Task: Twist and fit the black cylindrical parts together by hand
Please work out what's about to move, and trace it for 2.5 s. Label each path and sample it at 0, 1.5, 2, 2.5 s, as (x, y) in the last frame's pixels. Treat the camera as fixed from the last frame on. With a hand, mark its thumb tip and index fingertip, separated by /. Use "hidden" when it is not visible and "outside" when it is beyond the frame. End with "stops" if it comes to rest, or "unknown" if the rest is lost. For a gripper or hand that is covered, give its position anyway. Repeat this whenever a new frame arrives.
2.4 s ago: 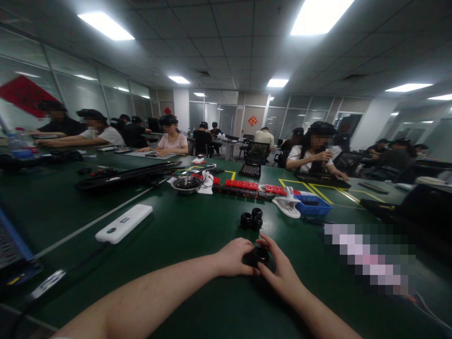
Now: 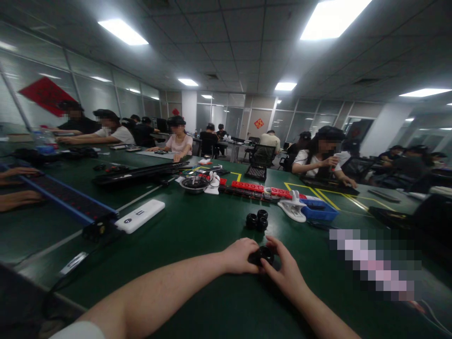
white power bank: (141, 216) (158, 220) (208, 233) (223, 226)
left hand: (264, 274)/(263, 257) (163, 216)/(160, 211) (213, 229)/(209, 220) (227, 222)/(223, 216)

